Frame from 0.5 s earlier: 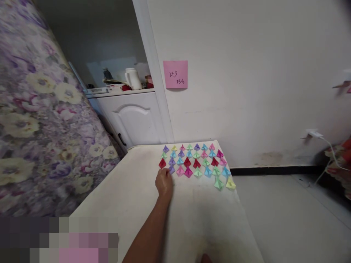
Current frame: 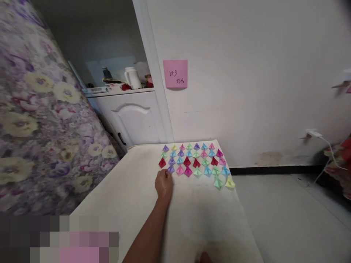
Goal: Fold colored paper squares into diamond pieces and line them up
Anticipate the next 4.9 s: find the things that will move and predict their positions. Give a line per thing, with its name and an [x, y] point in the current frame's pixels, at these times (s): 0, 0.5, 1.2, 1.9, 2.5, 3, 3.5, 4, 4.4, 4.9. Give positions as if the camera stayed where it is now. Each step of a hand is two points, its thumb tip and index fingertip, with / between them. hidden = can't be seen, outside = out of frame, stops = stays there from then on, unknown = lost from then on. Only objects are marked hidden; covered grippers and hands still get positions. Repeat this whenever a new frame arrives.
pink paper square: [83, 250] [83, 250] [83, 250] [83, 250] [83, 250] [83, 250] outside outside outside [159, 245]
left hand: [167, 174]/[169, 171] [158, 201]/[163, 198] outside outside outside outside outside outside outside outside

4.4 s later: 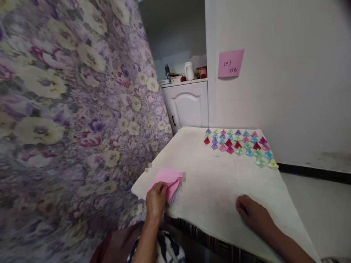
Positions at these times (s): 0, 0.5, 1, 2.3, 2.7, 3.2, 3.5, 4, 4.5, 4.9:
pink paper square: [166, 182] [214, 177] [249, 183] [246, 196] [242, 192] [241, 193] [236, 189] [235, 188] [231, 184] [231, 185]
left hand: [166, 186]/[169, 186] [216, 198]/[221, 193] [249, 211]/[255, 205] [240, 193]/[238, 194] [237, 187]/[233, 191] [240, 190]/[239, 190] [235, 185]/[234, 185] [241, 189]/[241, 196] [237, 187]/[237, 197] [240, 188]/[240, 193]
right hand: [241, 207]/[240, 210] [236, 197]/[227, 202] [253, 186]/[248, 186] [244, 198]/[241, 193] [244, 195]/[242, 183] [243, 199]/[241, 189] [246, 195]/[245, 187] [248, 191]/[247, 183] [243, 191]/[241, 182] [245, 190]/[244, 184]

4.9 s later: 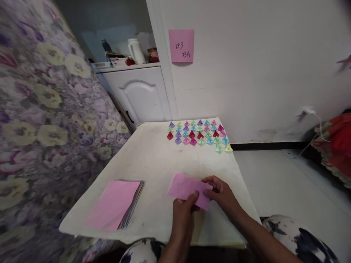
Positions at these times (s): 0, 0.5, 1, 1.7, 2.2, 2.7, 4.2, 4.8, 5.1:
pink paper square: [190, 190] [189, 191] [197, 201] [203, 209] [202, 212] [203, 211] [206, 211] [205, 208] [204, 207]
left hand: [199, 191]/[200, 196] [197, 191]/[199, 195] [194, 205]/[193, 214] [207, 232]/[210, 210] [206, 243]/[194, 211] [213, 244]/[209, 214] [216, 236]/[222, 231] [209, 218]/[209, 221] [209, 217]/[207, 220]
right hand: [204, 191]/[203, 183] [206, 188]/[206, 179] [211, 201]/[206, 190] [200, 247]/[199, 212] [214, 243]/[212, 212] [224, 206]/[219, 202] [235, 233]/[223, 222] [225, 214]/[227, 219] [225, 214]/[228, 219]

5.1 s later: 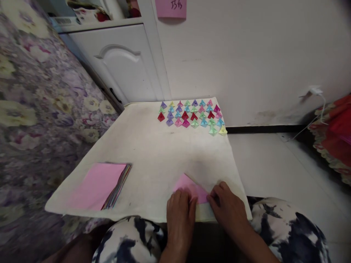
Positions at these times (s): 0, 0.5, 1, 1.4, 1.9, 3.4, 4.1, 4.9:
pink paper square: [190, 189] [189, 189] [190, 190] [188, 190] [190, 193] [190, 189] [196, 213] [206, 221]
left hand: [195, 198]/[192, 201] [198, 209]/[205, 197] [207, 222]/[210, 200] [200, 220]/[206, 200] [191, 225]/[195, 205] [188, 201]/[174, 179] [179, 208]/[187, 208] [182, 216]/[188, 204]
right hand: [211, 196]/[213, 200] [212, 197]/[212, 199] [218, 198]/[215, 198] [205, 227]/[200, 200] [214, 218]/[207, 204] [204, 193]/[199, 187] [198, 199]/[193, 194] [198, 205]/[196, 192]

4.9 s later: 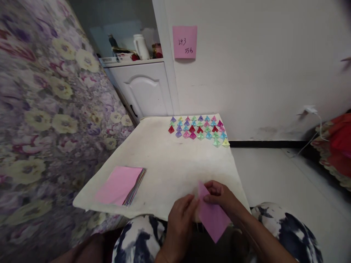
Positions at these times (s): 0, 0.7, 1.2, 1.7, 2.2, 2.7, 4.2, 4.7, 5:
pink paper square: [212, 214] [208, 216] [189, 199] [191, 199] [195, 198] [197, 196] [192, 192] [195, 168] [196, 170]
left hand: [192, 210]/[197, 200] [202, 208]/[201, 214] [185, 197]/[186, 202] [194, 204]/[196, 200] [196, 202]/[200, 203] [195, 202]/[202, 202] [195, 199]/[197, 206] [201, 174]/[204, 178] [202, 176]/[203, 176]
right hand: [205, 200]/[203, 191] [203, 201]/[199, 192] [206, 204]/[197, 195] [204, 207]/[202, 207] [203, 197]/[207, 200] [204, 195]/[208, 198] [213, 184]/[213, 175] [202, 170]/[200, 171] [203, 172]/[203, 173]

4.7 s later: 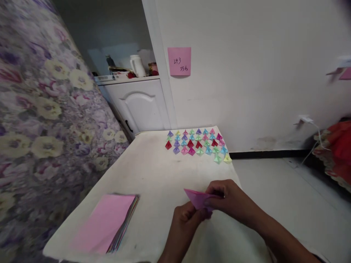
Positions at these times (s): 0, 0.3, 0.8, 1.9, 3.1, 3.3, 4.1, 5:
pink paper square: [199, 199] [200, 199] [198, 201] [190, 203] [193, 203] [195, 204] [197, 214] [200, 225]
left hand: [207, 208]/[211, 212] [207, 207]/[209, 207] [200, 204]/[200, 200] [200, 204]/[199, 199] [202, 207]/[203, 202] [201, 210]/[203, 204] [195, 227]/[203, 210] [200, 220]/[196, 234]
right hand: [207, 202]/[206, 204] [208, 202]/[208, 204] [205, 199]/[203, 194] [207, 204]/[197, 203] [205, 204]/[200, 204] [205, 207]/[201, 208] [209, 208]/[202, 213] [205, 222]/[200, 228]

